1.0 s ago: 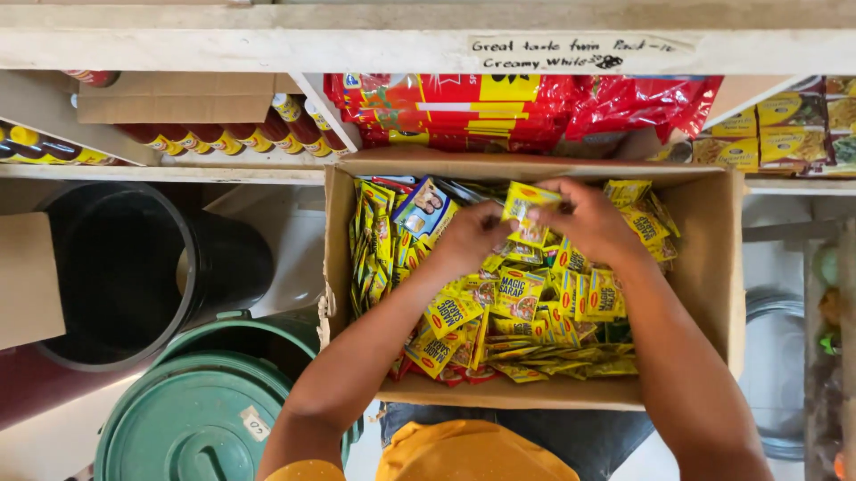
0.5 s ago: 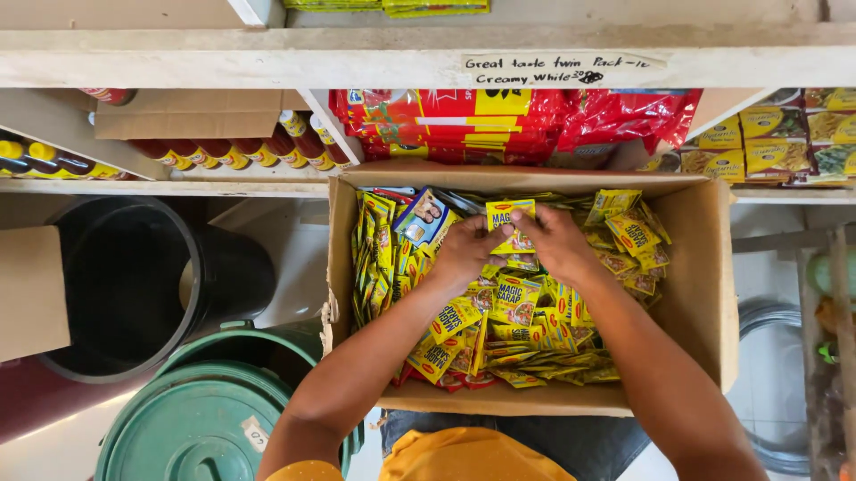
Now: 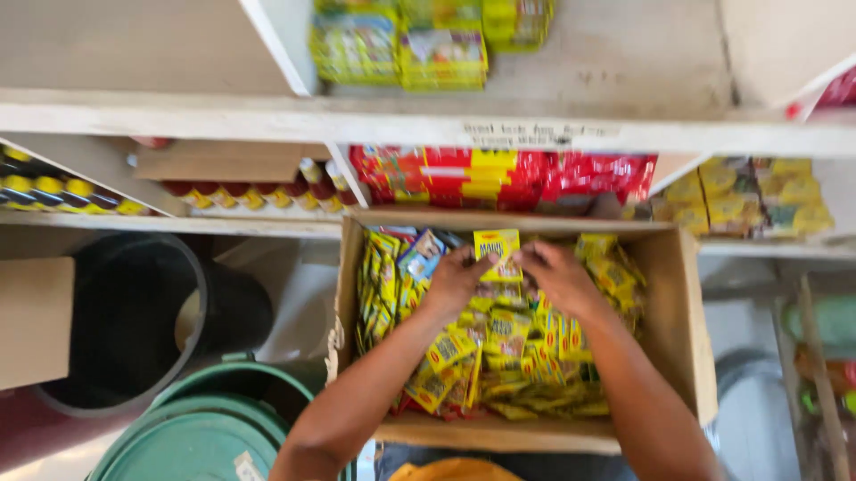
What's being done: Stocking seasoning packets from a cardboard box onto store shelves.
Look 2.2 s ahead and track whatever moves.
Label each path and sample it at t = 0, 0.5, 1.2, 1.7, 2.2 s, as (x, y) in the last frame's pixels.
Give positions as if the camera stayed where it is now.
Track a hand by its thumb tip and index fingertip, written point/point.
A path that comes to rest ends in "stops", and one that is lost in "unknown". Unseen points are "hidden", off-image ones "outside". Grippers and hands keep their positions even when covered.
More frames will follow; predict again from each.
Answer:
small stack of yellow Magic Sarap seasoning packets: (498, 255) (547, 131) outside outside outside
left hand: (494, 258)/(498, 257) (525, 156)/(524, 147) outside outside outside
right hand: (518, 259)/(518, 268) (578, 138)/(567, 144) outside outside outside

